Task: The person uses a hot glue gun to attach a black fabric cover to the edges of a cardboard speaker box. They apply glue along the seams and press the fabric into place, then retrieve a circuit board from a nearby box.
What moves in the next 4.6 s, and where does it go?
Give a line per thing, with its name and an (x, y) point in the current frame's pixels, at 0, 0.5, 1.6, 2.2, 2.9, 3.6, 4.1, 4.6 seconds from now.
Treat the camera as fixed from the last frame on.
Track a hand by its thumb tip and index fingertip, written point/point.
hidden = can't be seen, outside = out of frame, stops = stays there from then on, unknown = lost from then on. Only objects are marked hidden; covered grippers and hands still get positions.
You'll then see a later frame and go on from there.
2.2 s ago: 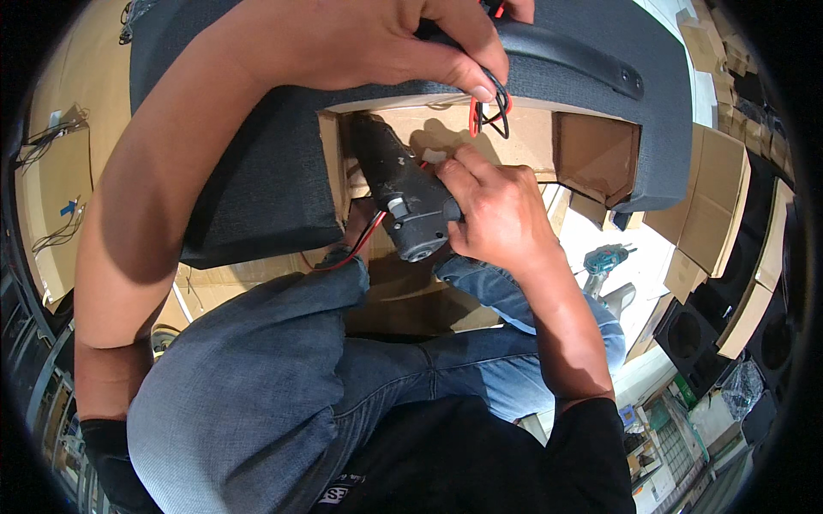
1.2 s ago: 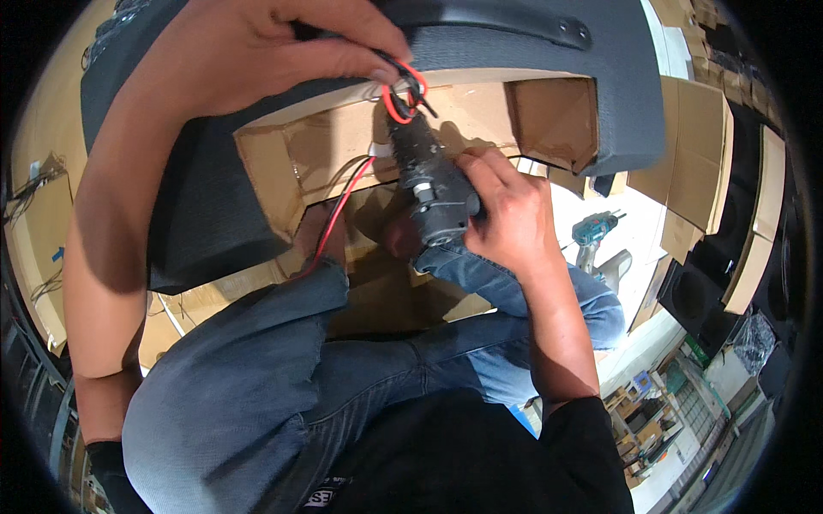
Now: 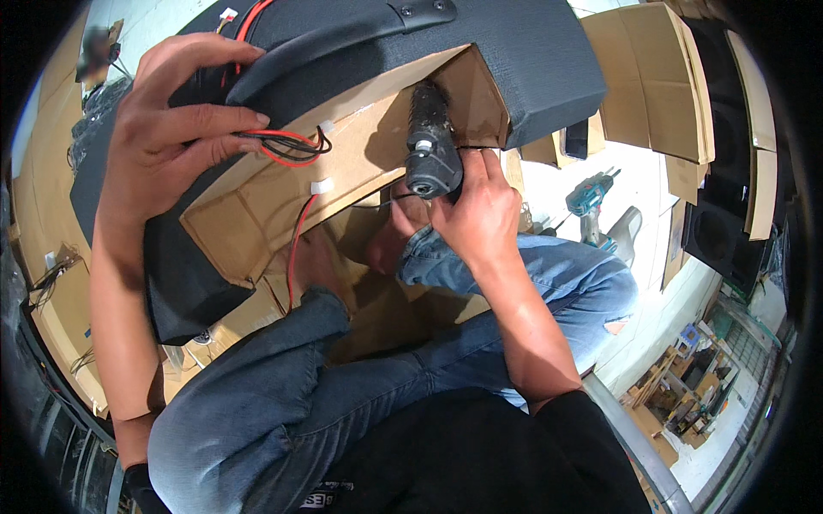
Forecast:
black hot glue gun: (432, 148) (411, 156) (388, 318) (401, 396) (431, 294) (527, 244) (536, 242) (548, 245)
black fabric-covered speaker box: (334, 144) (345, 137) (364, 166) (362, 168) (372, 167) (341, 155) stops
red and black wire bundle: (291, 145) (285, 146) (260, 104) (251, 106) (273, 129) (279, 98) (279, 118) (322, 106)
left hand: (230, 148)/(247, 113) (229, 149)/(248, 110) (233, 95)/(263, 29) (231, 98)/(259, 35) (247, 148)/(274, 110) (353, 173)/(348, 165) (362, 193)/(357, 177) (402, 171)/(394, 168)
right hand: (441, 193)/(460, 153) (422, 200)/(444, 173) (422, 336)/(418, 299) (421, 400)/(406, 370) (434, 336)/(427, 305) (491, 312)/(491, 256) (500, 312)/(499, 252) (506, 314)/(506, 252)

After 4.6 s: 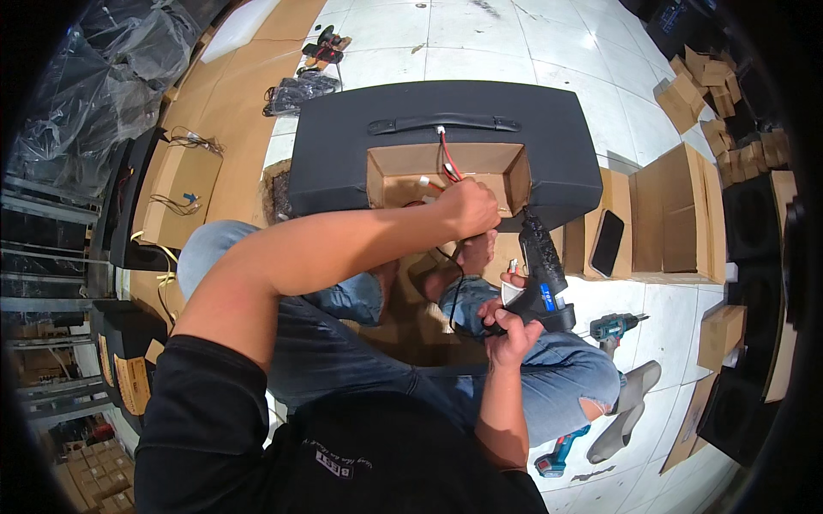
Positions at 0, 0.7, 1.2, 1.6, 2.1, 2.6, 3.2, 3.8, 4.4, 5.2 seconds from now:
black hot glue gun: (543, 275) (547, 278) (542, 279) (492, 280) (475, 252) (464, 190) (444, 183) (427, 184) (403, 153) (414, 147)
black fabric-covered speaker box: (445, 157) (445, 157) (445, 157) (445, 158) (443, 158) (432, 138) (433, 131) (440, 134) (432, 128) (432, 128)
red and black wire bundle: (449, 164) (449, 204) (439, 202) stops
left hand: (474, 217)/(471, 215) (428, 274)/(443, 246) (414, 214)/(429, 199) (418, 131)/(435, 98) (430, 129)/(446, 110) (433, 84)/(434, 70) (436, 75)/(435, 64) (430, 75)/(431, 62) (437, 76)/(436, 62) (437, 75)/(437, 67)
right hand: (500, 315)/(515, 276) (504, 315)/(518, 276) (499, 313)/(514, 277) (454, 309)/(470, 278) (438, 282)/(445, 255) (427, 240)/(435, 201) (418, 236)/(420, 205) (397, 228)/(407, 187) (446, 168)/(428, 134) (449, 160)/(427, 130)

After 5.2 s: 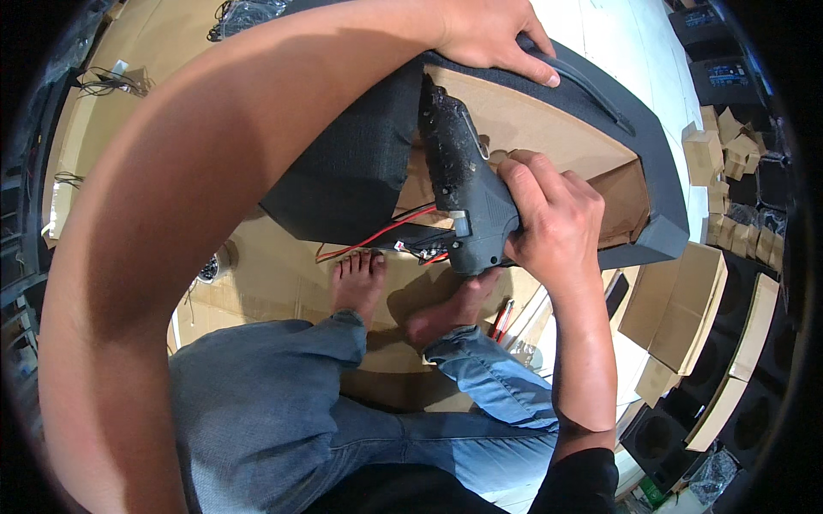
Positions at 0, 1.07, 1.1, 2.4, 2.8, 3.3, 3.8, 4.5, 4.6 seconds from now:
black hot glue gun: (465, 182) (478, 184) (478, 184) (474, 186) (502, 199) (491, 194) (480, 183) stops
right hand: (513, 221)/(507, 172) (515, 228)/(513, 177) (515, 228)/(513, 178) (506, 231)/(505, 179) (499, 237)/(519, 196) (451, 247)/(465, 215) (441, 232)/(456, 207) (440, 226)/(456, 205) (438, 225)/(454, 206)

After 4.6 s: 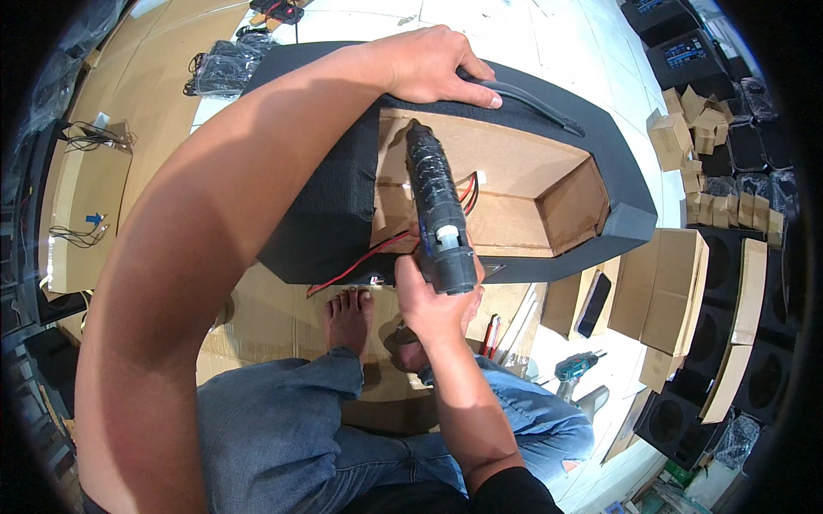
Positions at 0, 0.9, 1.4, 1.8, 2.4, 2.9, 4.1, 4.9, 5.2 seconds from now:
black hot glue gun: (437, 211) (445, 212) (445, 213) (438, 212) (444, 211) (452, 211) (483, 214) (496, 216) (489, 215)
left hand: (495, 104)/(478, 74) (489, 103)/(477, 73) (488, 103)/(476, 73) (485, 102)/(474, 72) (485, 100)/(476, 71) (483, 99)/(474, 73) (478, 97)/(475, 77) stops
right hand: (410, 255)/(422, 236) (413, 256)/(424, 241) (409, 256)/(421, 242) (411, 256)/(422, 240) (416, 253)/(425, 241) (419, 253)/(429, 245) (443, 248)/(453, 234) (457, 246)/(474, 224) (451, 250)/(464, 230)

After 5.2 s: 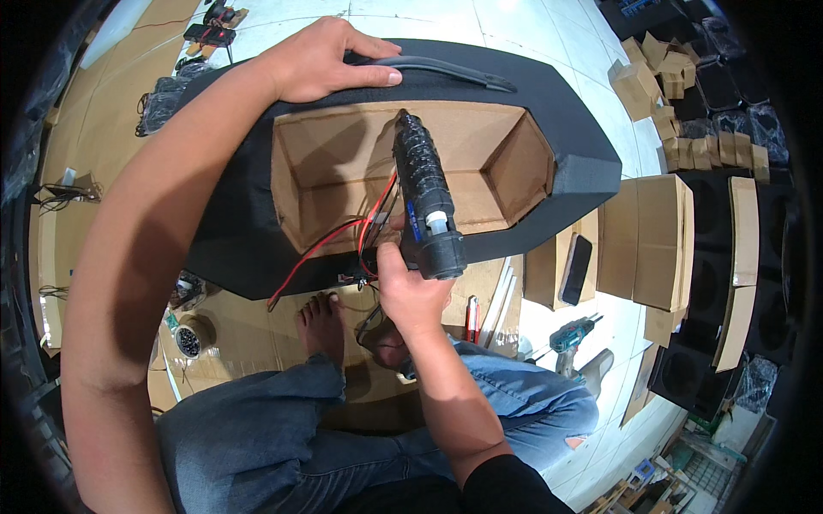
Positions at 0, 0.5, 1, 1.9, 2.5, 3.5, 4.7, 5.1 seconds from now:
black hot glue gun: (426, 198) (440, 197) (451, 195) (469, 193) (486, 191) (508, 192) (519, 190) (525, 188)
right hand: (391, 241)/(401, 219) (402, 237)/(414, 214) (409, 233)/(420, 218) (425, 230)/(436, 215) (436, 229)/(447, 213) (462, 226)/(476, 210) (471, 221)/(480, 208) (474, 216)/(485, 205)

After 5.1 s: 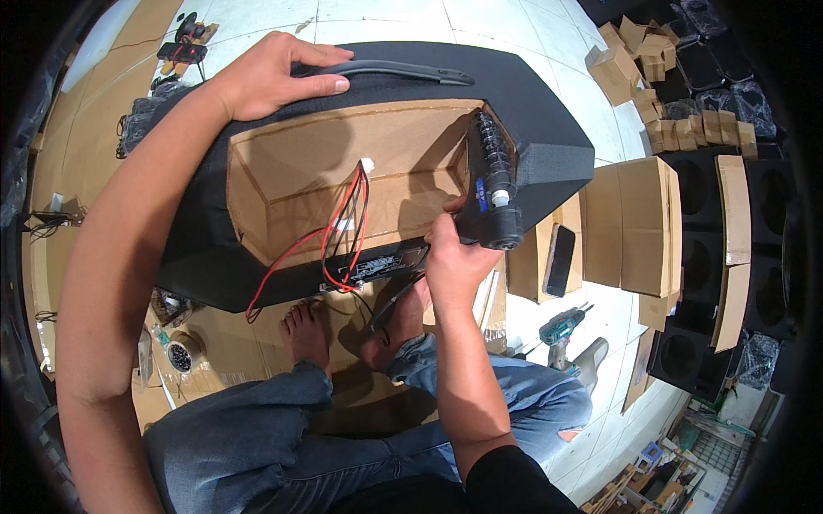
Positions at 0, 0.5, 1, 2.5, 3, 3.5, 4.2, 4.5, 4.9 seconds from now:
black hot glue gun: (491, 182) (484, 181) (477, 182) (444, 199) (373, 218) (401, 200) (394, 200) (388, 200) (376, 201)
black fabric-covered speaker box: (366, 167) (368, 168) (368, 168) (365, 166) (348, 174) stops
right hand: (440, 216)/(451, 203) (444, 214)/(452, 202) (440, 222)/(455, 199) (402, 246)/(415, 210) (358, 269)/(368, 232) (369, 251)/(373, 223) (359, 246)/(366, 228) (355, 248)/(364, 229) (346, 252)/(354, 234)

